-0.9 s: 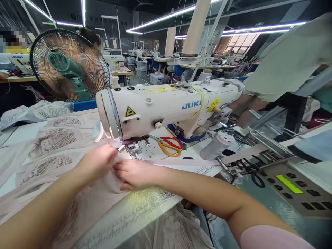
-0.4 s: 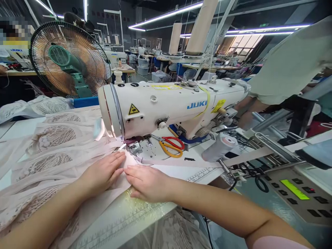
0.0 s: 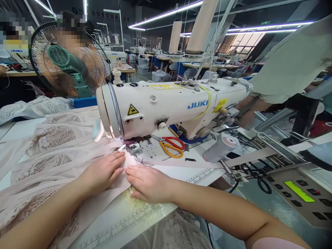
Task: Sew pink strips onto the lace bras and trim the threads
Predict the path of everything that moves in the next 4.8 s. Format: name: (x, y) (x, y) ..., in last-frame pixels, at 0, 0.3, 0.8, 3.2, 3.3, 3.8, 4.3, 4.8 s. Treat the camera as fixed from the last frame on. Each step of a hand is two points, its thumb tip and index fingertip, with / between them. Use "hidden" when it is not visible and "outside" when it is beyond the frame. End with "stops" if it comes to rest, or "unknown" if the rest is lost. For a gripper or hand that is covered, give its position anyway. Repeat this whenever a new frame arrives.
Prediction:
pink lace bra: (65, 188) (64, 186) (58, 178) (61, 142) stops
pink lace bra: hidden hidden hidden outside outside outside (29, 197) (34, 196)
left hand: (122, 168)/(125, 159) (122, 166)/(125, 157) (123, 168)/(127, 166) unknown
right hand: (129, 196)/(126, 178) (128, 195)/(126, 176) (128, 191)/(127, 173) outside/(147, 215) outside/(138, 207) (110, 234)/(114, 220) (123, 161)/(119, 160) (146, 199)/(143, 190)

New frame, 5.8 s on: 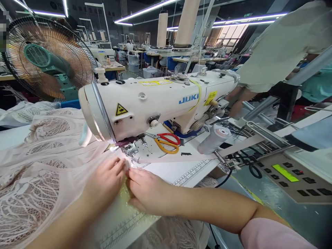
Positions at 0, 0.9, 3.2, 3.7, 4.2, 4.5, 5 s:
pink lace bra: (34, 194) (39, 188) (56, 197) (47, 201) (41, 208) (39, 203) (49, 194)
left hand: (121, 172)/(127, 166) (109, 173)/(124, 166) (113, 150)/(111, 153) (114, 180)/(121, 176) (114, 177)/(122, 165) (121, 172)/(124, 163) (124, 169)/(123, 158)
right hand: (127, 204)/(126, 182) (134, 201)/(130, 187) (123, 193)/(117, 180) (109, 221)/(97, 219) (135, 208)/(128, 189) (137, 208)/(132, 188) (136, 201)/(132, 181)

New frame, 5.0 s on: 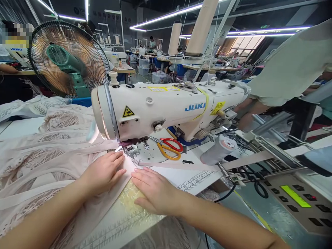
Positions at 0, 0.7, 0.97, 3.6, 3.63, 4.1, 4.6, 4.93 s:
pink lace bra: (54, 183) (62, 175) (60, 176) (57, 141) stops
pink lace bra: hidden hidden hidden outside outside (14, 229) (6, 204) (11, 203)
left hand: (124, 169)/(125, 158) (123, 164)/(123, 156) (125, 175)/(129, 170) unknown
right hand: (133, 202)/(131, 182) (131, 206)/(130, 177) (131, 205)/(130, 175) outside outside (120, 204)/(126, 196) (121, 180)/(114, 168) (127, 171)/(120, 177)

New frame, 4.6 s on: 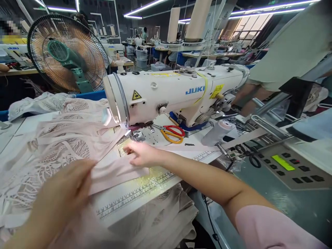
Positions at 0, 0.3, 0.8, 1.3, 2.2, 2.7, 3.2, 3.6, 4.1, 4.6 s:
pink lace bra: (44, 176) (48, 175) (59, 170) (61, 163) (60, 170) (65, 163) (70, 161) (69, 159) (66, 157) (65, 154)
left hand: (95, 168)/(102, 163) (129, 149)/(126, 156) (126, 147)/(123, 149) (130, 147)/(130, 151) (134, 149)/(130, 148) (128, 161)/(133, 164) (117, 161)/(131, 154) (119, 157)/(131, 152) (117, 154)/(130, 151) (115, 148)/(125, 146)
right hand: (131, 161)/(123, 152) (135, 153)/(130, 158) (140, 158)/(137, 151) (146, 179)/(144, 171) (148, 178)/(144, 168) (138, 178)/(134, 164) (139, 177)/(135, 165) stops

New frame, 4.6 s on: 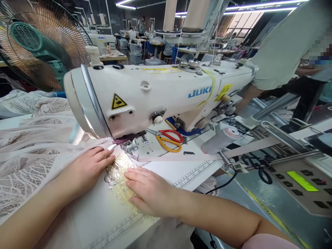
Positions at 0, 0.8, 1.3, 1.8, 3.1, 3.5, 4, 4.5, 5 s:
pink lace bra: (21, 183) outside hidden (41, 225) (38, 205) (41, 197) (44, 191) (40, 191) (36, 187)
left hand: (100, 162)/(114, 157) (16, 228)/(24, 199) unknown
right hand: (129, 200)/(126, 187) outside outside (128, 178)/(124, 178) (128, 213)/(126, 179) (129, 213)/(126, 178) (130, 213)/(127, 177) stops

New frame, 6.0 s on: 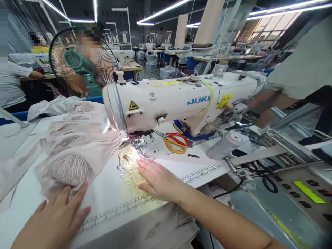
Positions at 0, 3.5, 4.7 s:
pink lace bra: (70, 160) (63, 148) (63, 148)
pink lace bra: hidden (55, 191) (60, 177)
left hand: (80, 206)/(87, 184) (96, 195)/(106, 178) (136, 159)/(130, 159)
right hand: (137, 186)/(136, 169) (127, 160)/(124, 162) (145, 194)/(141, 179)

